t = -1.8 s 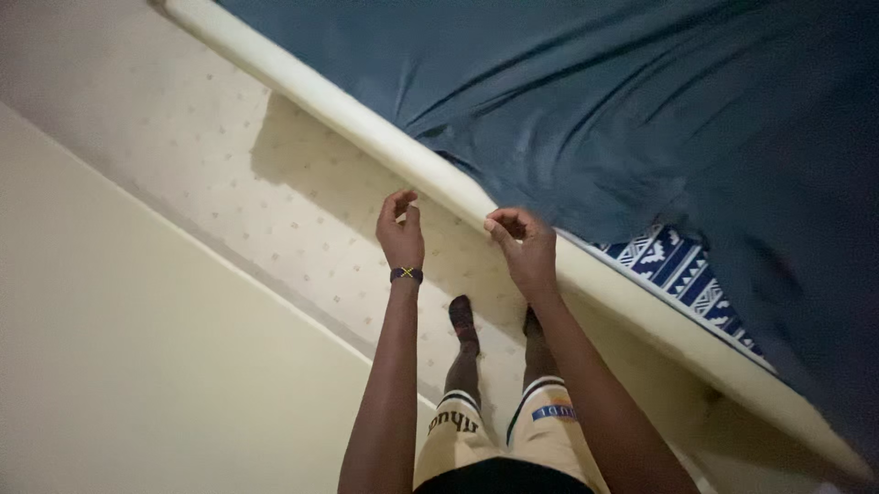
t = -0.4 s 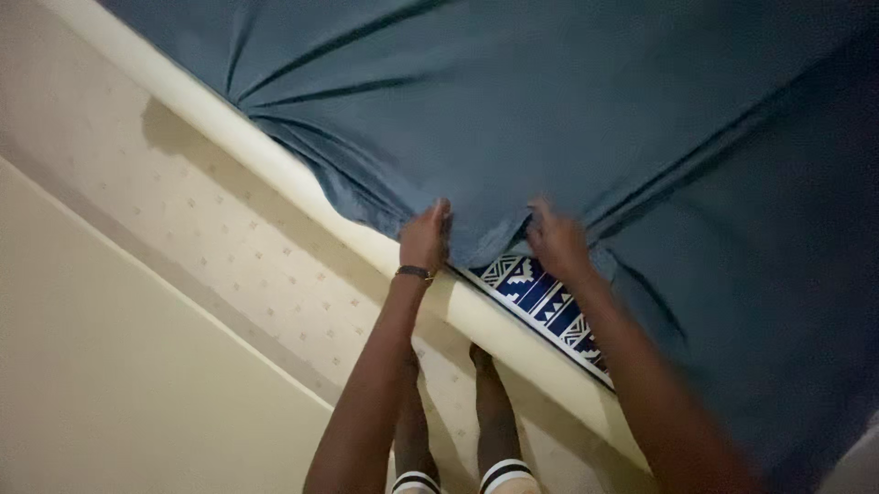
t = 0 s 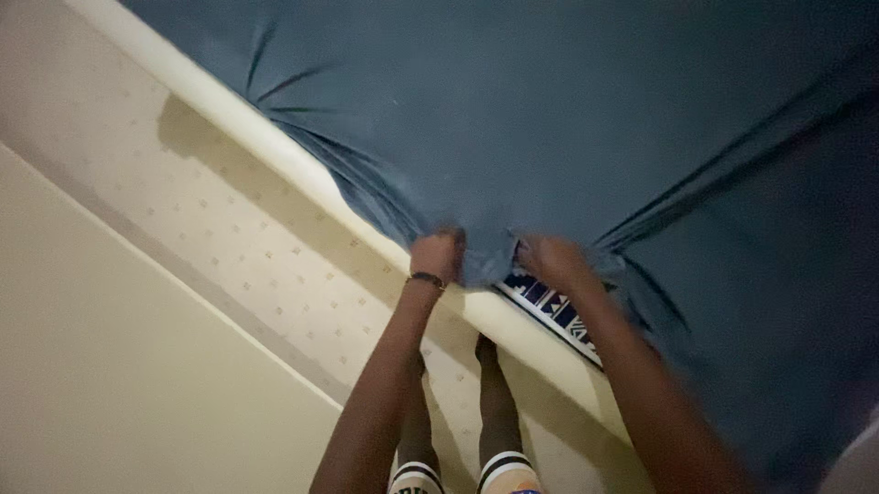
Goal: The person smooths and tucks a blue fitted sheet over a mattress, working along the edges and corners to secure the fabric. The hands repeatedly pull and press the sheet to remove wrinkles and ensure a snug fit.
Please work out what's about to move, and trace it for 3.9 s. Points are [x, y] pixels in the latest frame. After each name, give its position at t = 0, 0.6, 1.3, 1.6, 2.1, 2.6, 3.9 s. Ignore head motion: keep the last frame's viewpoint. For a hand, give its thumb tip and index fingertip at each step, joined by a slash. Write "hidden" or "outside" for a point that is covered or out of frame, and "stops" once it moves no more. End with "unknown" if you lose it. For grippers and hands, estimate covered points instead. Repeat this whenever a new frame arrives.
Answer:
blue fitted sheet: [597, 144] [562, 103] [439, 69] [410, 64] [420, 61] [428, 52] [379, 9]
left hand: [456, 244]/[452, 243] [435, 224]/[434, 207] [358, 179]/[345, 162] [356, 190]/[347, 173] [361, 192]/[350, 169] [376, 191]/[366, 170] [284, 153]/[267, 147]
right hand: [519, 258]/[520, 236] [464, 259]/[452, 226] [375, 173]/[357, 148] [364, 166]/[350, 157] [362, 169]/[347, 160] [368, 141]/[363, 143] [315, 135]/[316, 166]

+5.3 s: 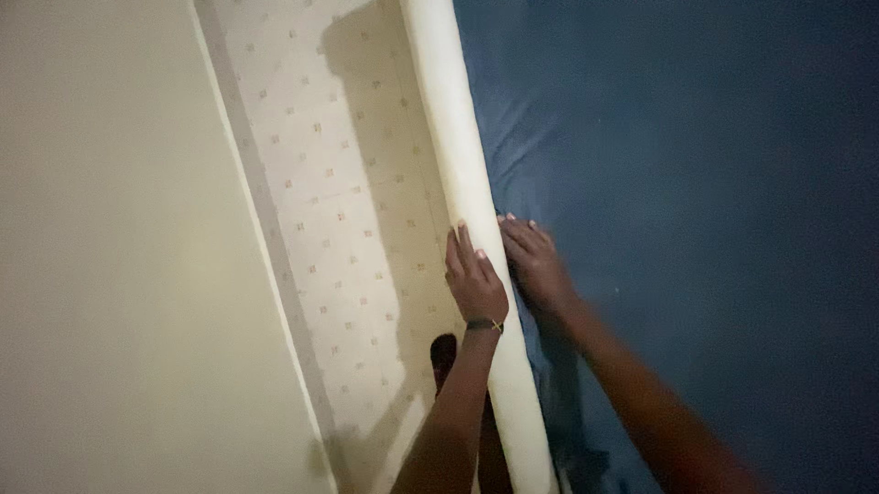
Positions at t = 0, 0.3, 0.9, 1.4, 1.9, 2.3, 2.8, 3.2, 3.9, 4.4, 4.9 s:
blue fitted sheet: [700, 240] [698, 261] [667, 288] [679, 296] [690, 329] [700, 357] [702, 367] [703, 361] [706, 375] [703, 394] [699, 390]
left hand: [479, 250]/[459, 224] [477, 249]/[460, 223] [478, 250]/[460, 224] [481, 250]/[463, 223] [506, 282]/[510, 251] [507, 323]/[521, 296] [531, 346]/[528, 326] [530, 352]/[532, 329] [523, 353]/[528, 331] [525, 354]/[532, 327] [536, 356]/[475, 320]
right hand: [503, 255]/[495, 227] [520, 282]/[517, 255] [512, 261]/[508, 253] [511, 268]/[510, 263] [522, 326]/[535, 299] [541, 347]/[532, 329] [548, 345]/[542, 332] [559, 375]/[549, 354] [537, 378]/[530, 356] [557, 389]/[554, 366] [542, 342]/[526, 327]

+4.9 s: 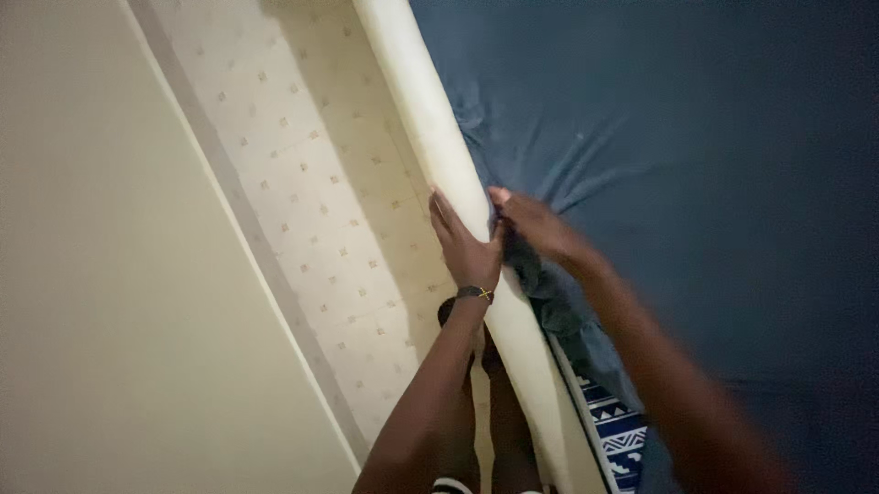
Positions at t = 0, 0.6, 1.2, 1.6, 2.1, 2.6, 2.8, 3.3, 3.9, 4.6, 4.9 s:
blue fitted sheet: [680, 199] [662, 185] [661, 171] [667, 164] [669, 160] [664, 149] [663, 141] [668, 135] [658, 116] [662, 157] [664, 187]
left hand: [505, 219]/[431, 187] [465, 227]/[437, 200] [447, 171]/[418, 154] [447, 172]/[419, 155] [444, 169]/[416, 154] [450, 173]/[421, 156] [453, 174]/[423, 150] [441, 136]/[405, 116] [446, 142]/[411, 122] [443, 138]/[407, 119] [462, 158]/[442, 125]
right hand: [504, 189]/[491, 193] [486, 179]/[491, 195] [479, 162]/[455, 182] [494, 232]/[493, 215] [505, 210]/[490, 190] [488, 174]/[468, 141] [487, 178]/[464, 140] [479, 158]/[460, 143] [451, 127]/[436, 86] [490, 201]/[484, 170] [509, 205]/[508, 203]

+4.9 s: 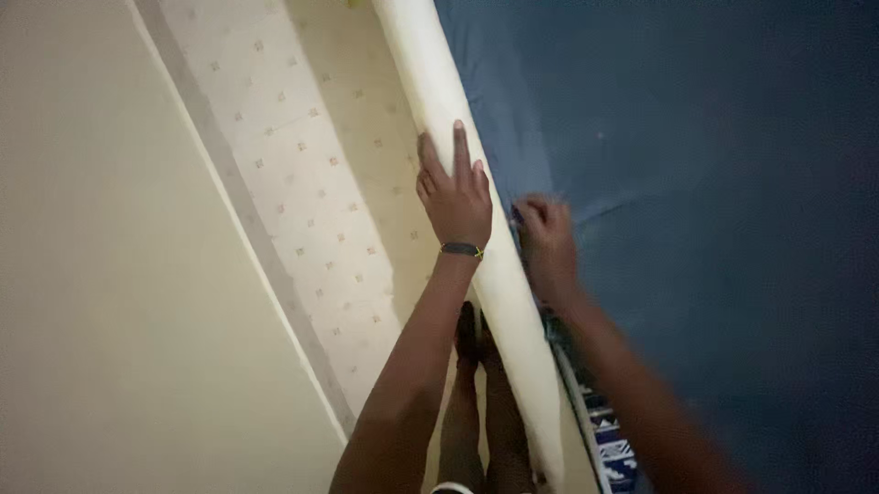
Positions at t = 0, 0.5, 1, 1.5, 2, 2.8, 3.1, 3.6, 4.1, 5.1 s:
blue fitted sheet: [689, 206] [682, 218] [691, 231] [707, 267] [728, 290] [759, 312] [758, 328] [750, 350] [738, 367] [737, 368]
left hand: [476, 161]/[457, 125] [483, 184]/[469, 149] [482, 185]/[475, 148] [508, 226]/[513, 202] [539, 293]/[549, 274] [535, 309]/[542, 300] [541, 318]/[536, 303] [548, 359]/[550, 345] [564, 357]/[581, 341] [559, 376]/[546, 348]
right hand: [521, 212]/[521, 210] [505, 211]/[507, 202] [515, 236]/[504, 215] [534, 270]/[537, 251] [584, 308]/[584, 298] [575, 334]/[574, 317] [565, 382]/[568, 352] [561, 380]/[560, 349] [621, 376]/[608, 358] [582, 430]/[576, 386]

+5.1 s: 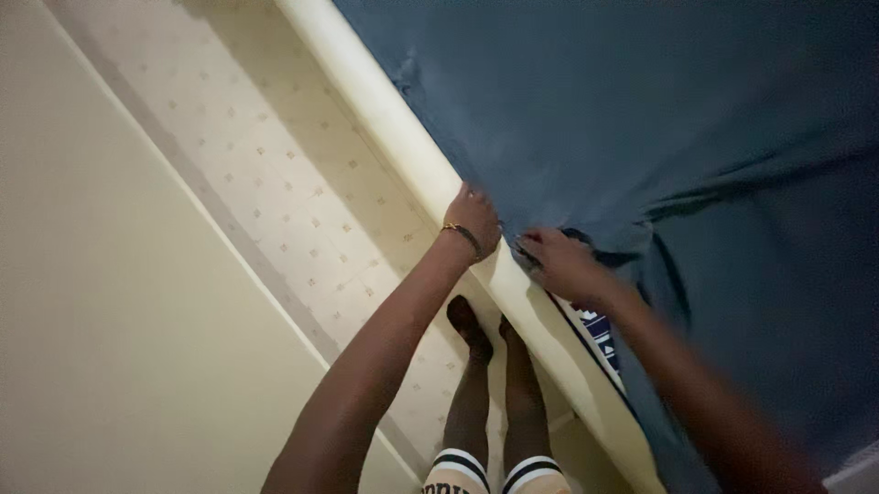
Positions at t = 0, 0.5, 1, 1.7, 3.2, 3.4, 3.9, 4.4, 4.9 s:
blue fitted sheet: [652, 151] [646, 152] [631, 141] [625, 115] [580, 85] [584, 72] [576, 66] [564, 35] [560, 37]
left hand: [500, 227]/[486, 211] [488, 219]/[493, 203] [419, 141]/[377, 124] [424, 145]/[383, 127] [378, 89]/[342, 74] stops
right hand: [537, 272]/[524, 236] [495, 209]/[493, 220] [458, 194]/[473, 219] [465, 187]/[473, 173] [420, 119]/[427, 114] [417, 98]/[418, 120] [403, 73]/[398, 107] [426, 124]/[417, 108] [422, 117]/[404, 87]

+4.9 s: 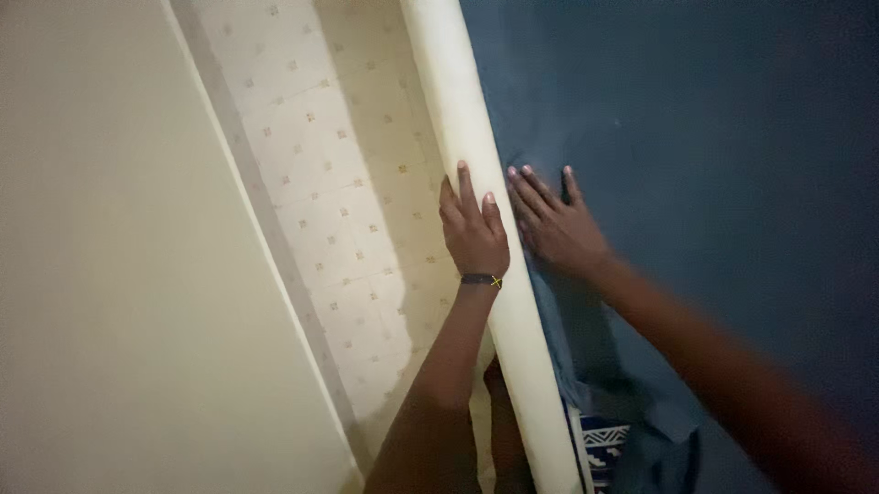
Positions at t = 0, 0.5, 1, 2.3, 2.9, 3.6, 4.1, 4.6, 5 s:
blue fitted sheet: [700, 231] [713, 222] [720, 219] [718, 238] [717, 282] [720, 358] [720, 415] [707, 455] [714, 476]
left hand: [488, 195]/[460, 167] [486, 195]/[459, 167] [488, 194]/[459, 165] [486, 195]/[458, 166] [483, 190]/[456, 161] [531, 289]/[532, 253] [572, 399]/[582, 356] [561, 395]/[582, 391] [560, 444]/[589, 439]
right hand: [519, 227]/[511, 186] [516, 248]/[502, 198] [511, 223]/[496, 194] [498, 202]/[521, 150] [507, 283]/[520, 236] [530, 303]/[541, 268] [583, 411]/[607, 400] [613, 469]/[618, 456] outside

